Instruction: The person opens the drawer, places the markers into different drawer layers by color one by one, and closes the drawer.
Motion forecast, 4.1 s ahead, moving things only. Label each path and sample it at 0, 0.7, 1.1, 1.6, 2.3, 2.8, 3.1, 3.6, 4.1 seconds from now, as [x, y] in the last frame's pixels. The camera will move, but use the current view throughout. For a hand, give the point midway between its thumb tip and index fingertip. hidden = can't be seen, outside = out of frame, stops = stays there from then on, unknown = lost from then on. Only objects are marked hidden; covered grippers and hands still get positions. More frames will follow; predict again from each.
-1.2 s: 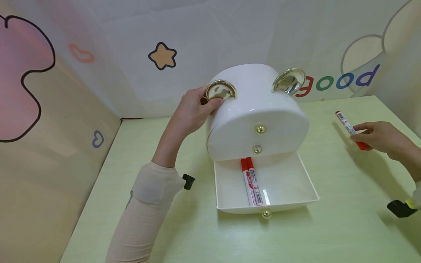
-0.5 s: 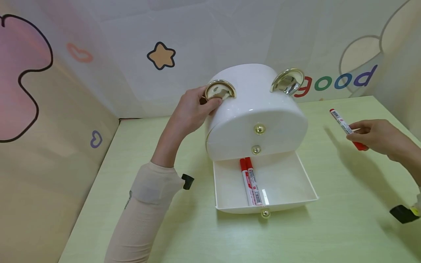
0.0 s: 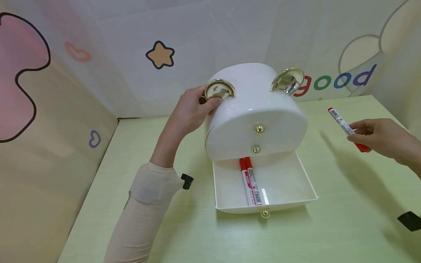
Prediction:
white marker with red cap: [348, 130] [351, 143] [347, 151] [343, 165] [330, 179] [310, 183] [297, 181] [282, 174] [257, 180]
right hand: [342, 134] [343, 147] [339, 155] [335, 166] [324, 179] [304, 183] [292, 180] [278, 174] [273, 175]

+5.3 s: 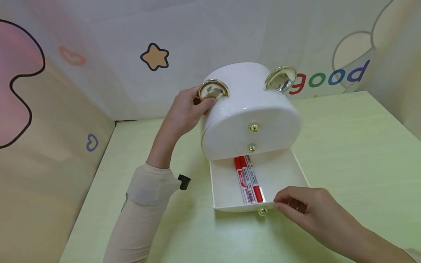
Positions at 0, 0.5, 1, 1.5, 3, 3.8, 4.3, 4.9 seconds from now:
white drawer with gold knob: [259, 182] [259, 182] [259, 182] [259, 180] [252, 165] [250, 160] stops
right hand: [272, 203] [264, 211] [260, 211] [259, 206] [250, 177] [248, 166] [247, 163] [247, 163]

